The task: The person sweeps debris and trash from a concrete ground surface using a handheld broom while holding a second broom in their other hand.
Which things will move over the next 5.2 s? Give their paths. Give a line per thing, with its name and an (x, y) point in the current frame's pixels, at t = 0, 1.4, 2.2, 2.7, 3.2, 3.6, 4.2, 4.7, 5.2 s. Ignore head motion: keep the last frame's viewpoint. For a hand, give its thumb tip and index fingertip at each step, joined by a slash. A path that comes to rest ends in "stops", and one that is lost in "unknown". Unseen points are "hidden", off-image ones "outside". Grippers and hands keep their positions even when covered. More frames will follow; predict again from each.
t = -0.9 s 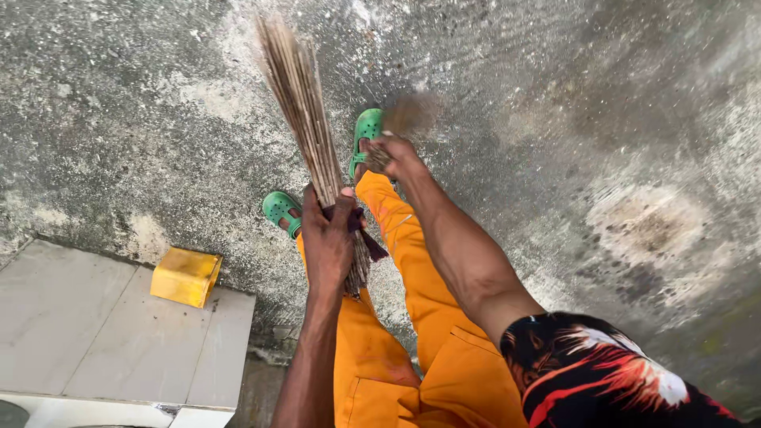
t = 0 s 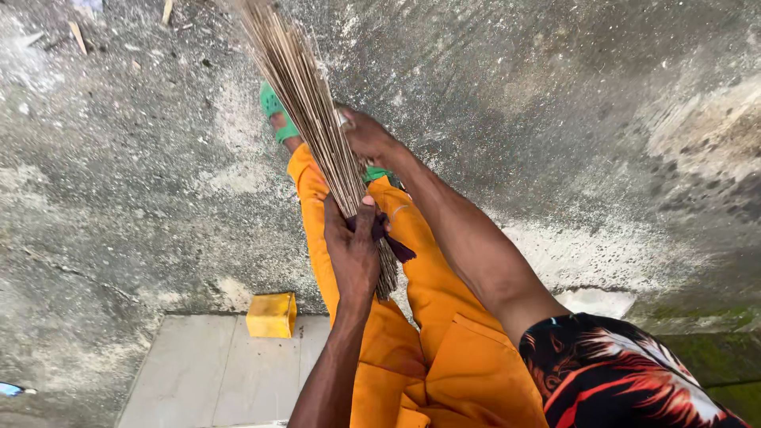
stick broom with purple cloth tie: (326, 143) outside outside hidden hidden hidden hidden hidden hidden
stick broom with white band: (338, 115) outside outside outside outside outside outside outside hidden
left hand: (368, 197)/(360, 200) outside outside unknown
right hand: (345, 142)/(344, 124) outside outside outside outside outside outside outside outside

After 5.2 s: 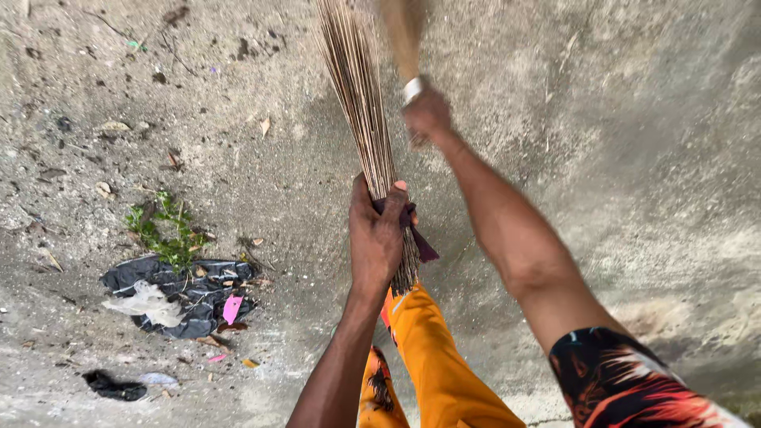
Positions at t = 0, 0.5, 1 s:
stick broom with purple cloth tie: (370, 137) (289, 133) (241, 218)
stick broom with white band: (405, 48) outside (415, 54)
left hand: (401, 182)/(391, 183) (326, 175)/(321, 174) (273, 245)/(273, 240)
right hand: (409, 114)/(418, 88) (479, 13)/outside (430, 131)/(429, 111)

